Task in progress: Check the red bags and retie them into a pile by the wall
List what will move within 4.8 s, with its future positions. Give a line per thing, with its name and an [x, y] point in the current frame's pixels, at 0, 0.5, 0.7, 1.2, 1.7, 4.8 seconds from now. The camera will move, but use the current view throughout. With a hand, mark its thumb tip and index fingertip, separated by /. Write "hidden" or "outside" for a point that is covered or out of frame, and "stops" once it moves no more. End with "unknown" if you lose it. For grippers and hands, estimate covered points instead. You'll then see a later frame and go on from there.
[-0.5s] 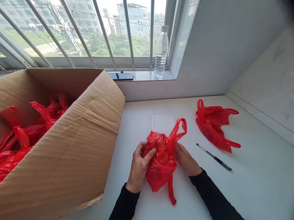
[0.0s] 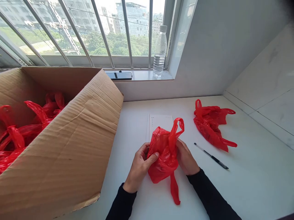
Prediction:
knotted red plastic bag: [163, 155] [159, 151] [156, 147] [157, 142] [152, 139] hidden
knotted red plastic bag: [209, 130] [209, 130] [209, 130] [209, 130] [209, 130] [211, 120]
left hand: [160, 152]/[159, 144] [152, 146]/[153, 140] [148, 144]/[153, 139] [153, 147]/[156, 142] [153, 148]/[151, 140] unknown
right hand: [173, 139]/[165, 138] [175, 137]/[165, 136] [159, 155]/[155, 149] [161, 153]/[159, 145] [161, 152]/[156, 142] [202, 126]/[206, 120]

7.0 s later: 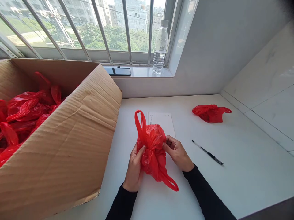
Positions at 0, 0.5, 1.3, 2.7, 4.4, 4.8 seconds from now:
knotted red plastic bag: [153, 150] [157, 144] [150, 141] [154, 160] [12, 103] hidden
left hand: [147, 145]/[147, 137] [156, 150]/[154, 140] [149, 147]/[145, 136] [150, 151]/[151, 147] [39, 77]/[36, 75] unknown
right hand: [162, 143]/[159, 142] [167, 139]/[162, 136] [161, 149]/[156, 145] [161, 149]/[154, 141] unknown

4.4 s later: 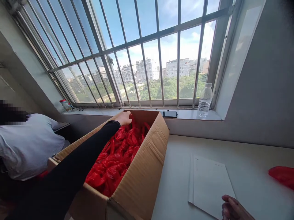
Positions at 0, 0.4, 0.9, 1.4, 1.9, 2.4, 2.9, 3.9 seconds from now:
knotted red plastic bag: [283, 176] [283, 176] [283, 176] [279, 163] [199, 185] [205, 186] [217, 198] [209, 205]

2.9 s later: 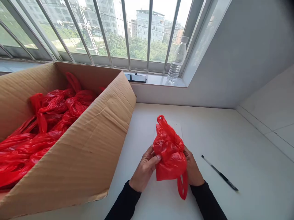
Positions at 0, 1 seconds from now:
knotted red plastic bag: [170, 154] [163, 161]
left hand: [161, 155]/[164, 144] [154, 147]/[158, 141]
right hand: [175, 151]/[171, 144] [174, 150]/[169, 151]

